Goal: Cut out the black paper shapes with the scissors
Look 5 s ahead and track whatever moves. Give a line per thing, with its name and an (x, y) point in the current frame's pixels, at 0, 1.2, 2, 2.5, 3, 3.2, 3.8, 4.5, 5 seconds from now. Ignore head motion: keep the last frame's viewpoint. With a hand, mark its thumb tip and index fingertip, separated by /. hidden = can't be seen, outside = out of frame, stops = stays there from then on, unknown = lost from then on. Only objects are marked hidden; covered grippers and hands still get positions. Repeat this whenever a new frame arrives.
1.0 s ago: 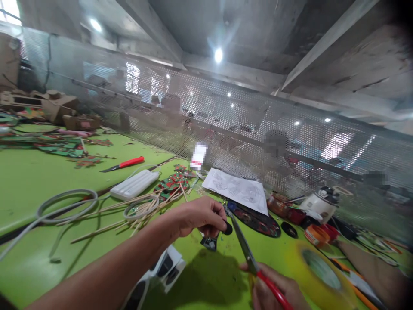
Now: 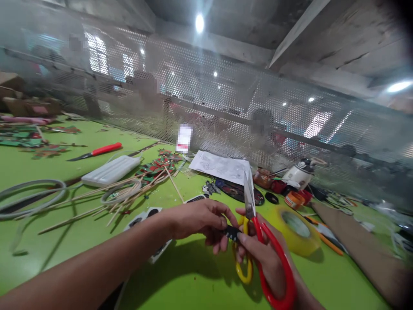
scissors with red and yellow handles: (255, 228) (261, 225) (280, 217) (272, 218) (272, 219) (272, 219) (281, 221) (268, 218) (266, 219)
black paper strip with white marks: (232, 232) (233, 228) (224, 198) (201, 183) (200, 185) (200, 185) hidden hidden hidden
white paper piece with black shapes: (197, 199) (197, 199) (197, 199) (197, 199) (197, 199) (197, 199) (197, 199) (200, 202) (205, 205)
left hand: (231, 227)/(240, 229) (227, 224)/(226, 227) (217, 200)/(215, 203) (197, 181)/(195, 182) unknown
right hand: (238, 229)/(240, 210) (244, 224)/(248, 201) (252, 212)/(254, 200) (249, 208)/(244, 210) (244, 212)/(244, 201) (243, 213)/(242, 202) (243, 213)/(242, 203) (241, 214)/(241, 203) (240, 215)/(240, 204)

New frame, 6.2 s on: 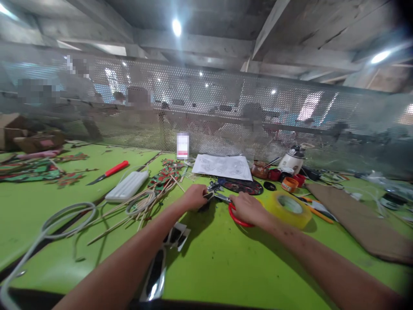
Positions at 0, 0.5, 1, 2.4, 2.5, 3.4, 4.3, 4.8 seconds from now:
scissors with red and yellow handles: (233, 206) (234, 207) (247, 211) (248, 219) stops
white paper piece with black shapes: (208, 195) (210, 194) (210, 194) (207, 178) (206, 179) (214, 187) (226, 196) (198, 177)
small black paper cutout: hidden hidden hidden hidden hidden hidden (243, 193) (219, 187)
left hand: (209, 198)/(207, 194) (208, 198)/(207, 198) (203, 198)/(207, 197) (212, 183)/(213, 188) (212, 183)/(213, 188) (218, 193)/(217, 200) (222, 195)/(231, 196) (204, 172)/(203, 172)
right hand: (232, 207)/(233, 203) (234, 208)/(235, 203) (246, 210)/(251, 207) unknown

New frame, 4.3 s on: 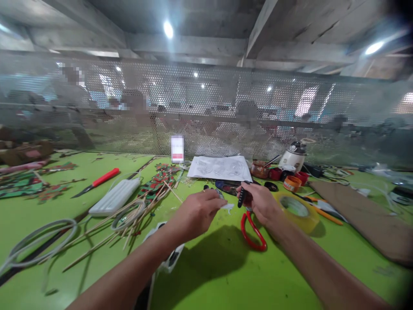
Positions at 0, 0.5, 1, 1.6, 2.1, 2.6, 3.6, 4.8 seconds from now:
scissors with red and yellow handles: (252, 224) (252, 224) (252, 224) (252, 224) (252, 224) (252, 224) (252, 224) (250, 234)
white paper piece with black shapes: (223, 203) (191, 183) (193, 186) (187, 186) (186, 184) (185, 184) (186, 185) (198, 192)
small black paper cutout: (242, 197) (217, 191) hidden hidden hidden hidden hidden hidden
left hand: (218, 203)/(228, 203) (197, 178)/(196, 177) (196, 180)/(195, 178) (190, 179)/(187, 179) (189, 177)/(188, 177) (188, 178)/(187, 177) (189, 178)/(188, 177) (200, 186)/(199, 186)
right hand: (241, 182)/(238, 190) (212, 184)/(215, 188) (213, 190)/(216, 191) (203, 189)/(206, 189) (195, 185)/(197, 185) (199, 189)/(200, 189) (213, 194)/(215, 194) (231, 206)/(231, 205)

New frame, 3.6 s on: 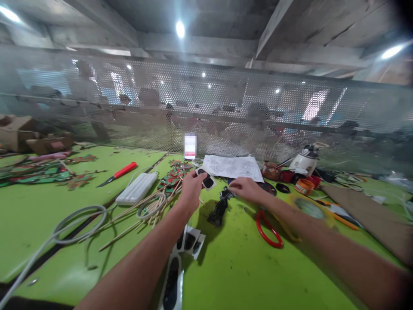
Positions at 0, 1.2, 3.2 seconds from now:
white paper piece with black shapes: (205, 179) (217, 187) (237, 185)
left hand: (209, 173)/(207, 173) (219, 181)/(217, 181) (242, 183)/(241, 185)
right hand: (228, 191)/(229, 190) (247, 202)/(246, 202) (252, 233)/(241, 216)

